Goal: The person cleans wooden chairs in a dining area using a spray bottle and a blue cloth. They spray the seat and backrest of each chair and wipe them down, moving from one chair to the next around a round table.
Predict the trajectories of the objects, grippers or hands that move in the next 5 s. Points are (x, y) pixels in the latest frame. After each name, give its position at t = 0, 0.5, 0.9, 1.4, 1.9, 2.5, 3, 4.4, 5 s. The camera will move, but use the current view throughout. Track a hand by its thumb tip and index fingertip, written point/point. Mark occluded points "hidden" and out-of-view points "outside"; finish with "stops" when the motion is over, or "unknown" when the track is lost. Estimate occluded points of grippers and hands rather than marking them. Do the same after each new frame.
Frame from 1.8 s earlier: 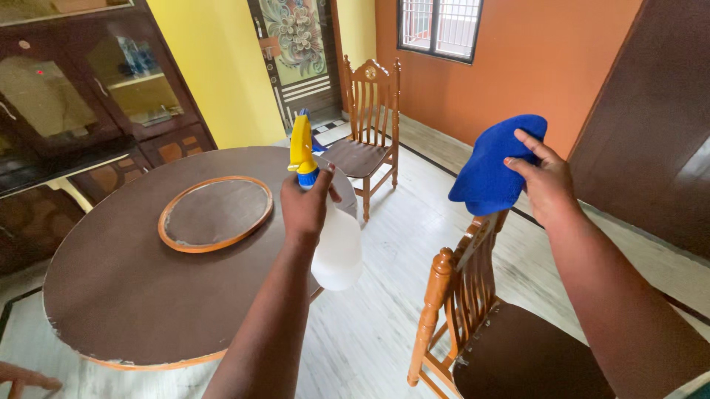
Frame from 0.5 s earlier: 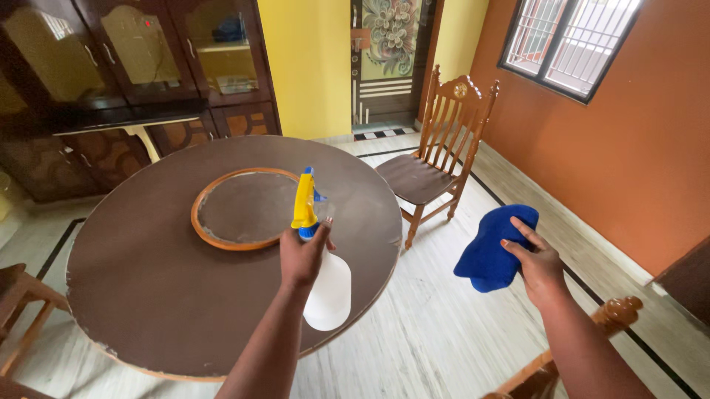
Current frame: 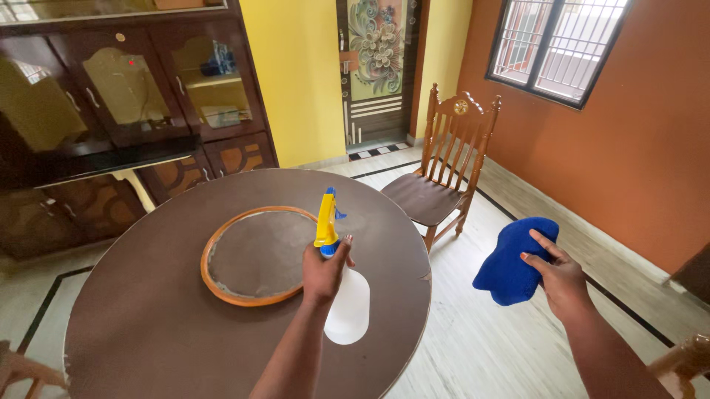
white spray bottle with yellow and blue trigger head: (341, 277) (316, 255) (306, 240) (315, 221) (325, 219) (315, 223) (306, 228) (367, 193) (377, 184)
blue cleaning cloth: (516, 260) (482, 253) (464, 229) (453, 196) (441, 188) (440, 194) (438, 203) (476, 180) (492, 176)
left hand: (349, 237)/(346, 254) (324, 221)/(321, 235) (315, 208)/(313, 219) (319, 189)/(319, 202) (325, 188)/(326, 202) (316, 194)/(315, 205) (303, 198)/(305, 211) (368, 167)/(351, 160) (374, 161)/(373, 167)
right hand: (524, 256)/(531, 232) (488, 247)/(499, 226) (469, 222)/(478, 204) (456, 190)/(460, 174) (446, 182)/(447, 167) (445, 188)/(448, 172) (444, 197)/(447, 181) (482, 174)/(484, 162) (498, 171)/(501, 159)

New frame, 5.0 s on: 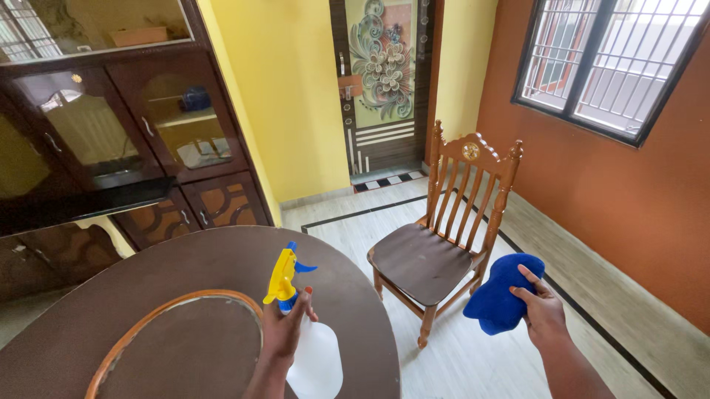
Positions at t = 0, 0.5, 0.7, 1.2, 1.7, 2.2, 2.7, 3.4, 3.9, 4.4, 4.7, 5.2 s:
white spray bottle with yellow and blue trigger head: (306, 332) (394, 285) (416, 282) (417, 272) (391, 252) (401, 236) (439, 218) (417, 199) (402, 200) (406, 198) (411, 205) (421, 230)
blue cleaning cloth: (504, 294) (552, 260) (560, 255) (553, 253) (538, 242) (537, 227) (551, 196) (523, 185) (501, 178) (483, 168) (471, 166) (456, 181)
left hand: (306, 292)/(306, 300) (391, 244)/(375, 234) (411, 236)/(398, 228) (417, 230)/(406, 220) (387, 218)/(383, 213) (396, 203)/(394, 206) (434, 180)/(427, 182) (412, 168)/(409, 173) (398, 173)/(396, 179) (399, 174)/(394, 177) (405, 183)/(398, 187) (419, 215)/(416, 222)
right hand: (513, 289)/(519, 267) (562, 256)/(565, 236) (567, 251)/(570, 230) (563, 248)/(565, 229) (547, 238)/(553, 220) (546, 222)/(550, 206) (556, 192)/(558, 177) (529, 181)/(531, 169) (507, 174)/(509, 163) (488, 163)/(486, 154) (475, 163)/(471, 154) (460, 179)/(453, 172)

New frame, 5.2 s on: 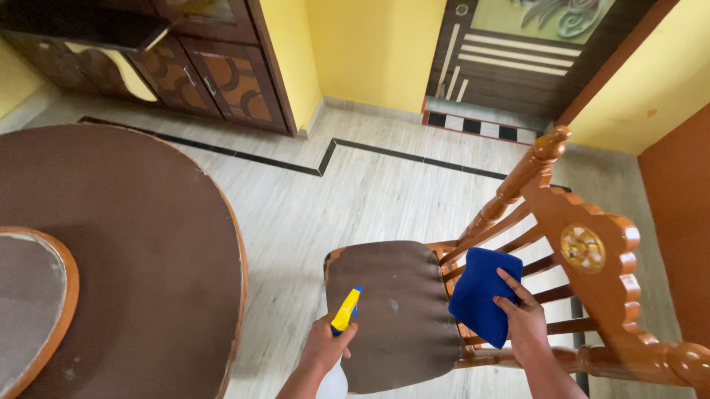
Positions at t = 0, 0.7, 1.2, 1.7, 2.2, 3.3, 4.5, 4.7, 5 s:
white spray bottle with yellow and blue trigger head: (335, 357) (340, 396) outside (331, 389) outside (325, 315) (345, 271) stops
blue cleaning cloth: (486, 295) (475, 298) (478, 295) (479, 297) (479, 296) (455, 313) (456, 302) (452, 303) (420, 320)
left hand: (356, 324)/(351, 323) (364, 368)/(359, 356) (360, 376)/(349, 364) (343, 350)/(335, 341) (352, 374)/(342, 359) (330, 297)/(323, 282) (357, 266)/(347, 254) stops
right hand: (494, 299)/(498, 271) (484, 304)/(486, 281) (487, 301)/(490, 278) (487, 301)/(490, 279) (487, 300)/(489, 278) (458, 340)/(444, 324) (437, 315)/(434, 289) (429, 311)/(434, 287) (394, 334)/(399, 305)

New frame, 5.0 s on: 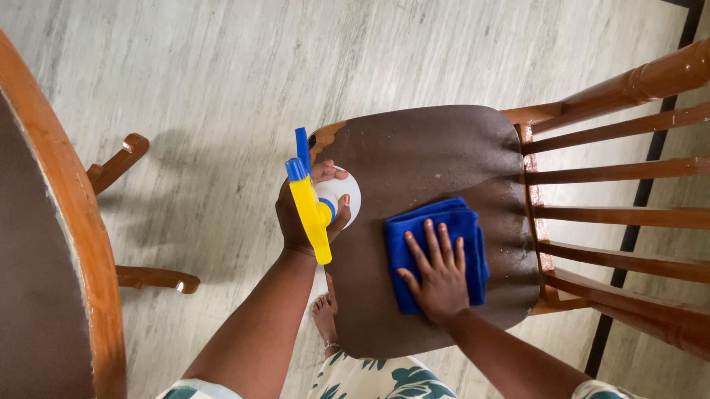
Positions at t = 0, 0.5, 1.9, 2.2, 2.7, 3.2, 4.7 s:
white spray bottle with yellow and blue trigger head: (327, 203) (313, 205) (314, 205) (316, 206) (314, 204) (328, 205) (329, 212)
blue cleaning cloth: (437, 256) (368, 303) (365, 303) (366, 264) (468, 170) (439, 147) (485, 278)
left hand: (349, 194)/(332, 170) (338, 194)/(322, 169) (335, 193)/(316, 171) (337, 194)/(320, 172) (333, 193)/(315, 175) (343, 194)/(327, 179) (349, 202)/(331, 185)
right hand: (399, 270)/(409, 231) (333, 337)/(326, 298) (345, 350)/(324, 319) (345, 305)/(325, 277) (439, 190)/(438, 154) (396, 150)/(413, 117) (450, 281)/(461, 249)

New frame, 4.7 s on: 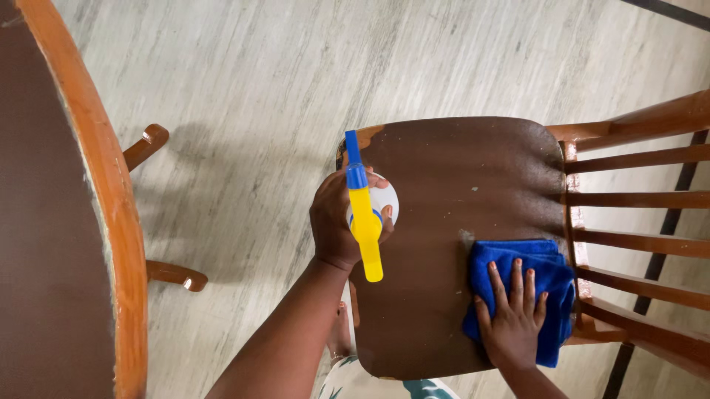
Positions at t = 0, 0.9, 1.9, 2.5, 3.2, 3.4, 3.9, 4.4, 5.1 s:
white spray bottle with yellow and blue trigger head: (368, 213) (322, 268) (352, 288) (370, 307) (361, 305) (361, 303) (360, 299) (363, 302) (366, 312)
blue cleaning cloth: (519, 299) (394, 157) (533, 290) (435, 258) (514, 151) (520, 190) (527, 297) (462, 300) (447, 318)
left hand: (391, 203)/(374, 182) (346, 265)/(329, 245) (376, 283)/(360, 267) (393, 299)/(378, 280) (384, 298)/(371, 277) (383, 295)/(370, 274) (385, 293)/(373, 272) (388, 298)/(377, 274) (391, 302)/(378, 283)
right hand: (478, 298)/(494, 264) (357, 194)/(349, 154) (496, 302)/(504, 266) (411, 299)/(395, 263) (470, 176)/(479, 132) (480, 221)/(490, 179) (489, 306)/(501, 272) (424, 330)/(423, 289) (411, 342)/(412, 304)

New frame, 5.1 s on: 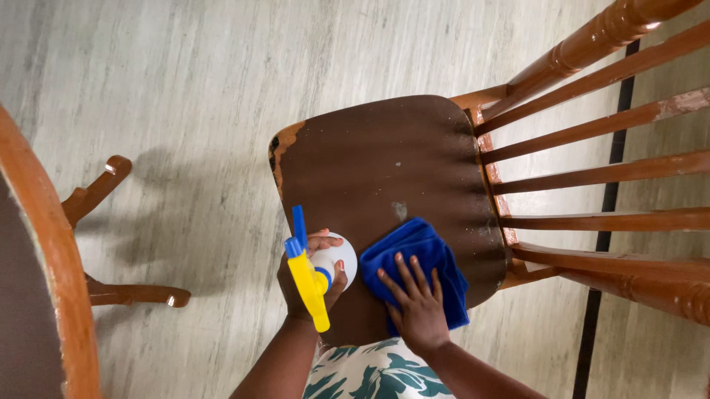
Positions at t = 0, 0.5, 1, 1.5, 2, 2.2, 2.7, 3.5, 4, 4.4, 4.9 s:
white spray bottle with yellow and blue trigger head: (323, 273) (346, 326) (317, 368) outside hidden hidden hidden hidden hidden hidden hidden
blue cleaning cloth: (414, 275) (505, 307) (518, 285) (630, 294) outside hidden hidden hidden hidden hidden hidden
left hand: (343, 260)/(329, 246) (365, 318)/(353, 303) (337, 359)/(328, 346) outside unknown
right hand: (388, 304)/(380, 269) (483, 329)/(470, 298) (559, 271)/(534, 258) outside/(655, 260) unknown

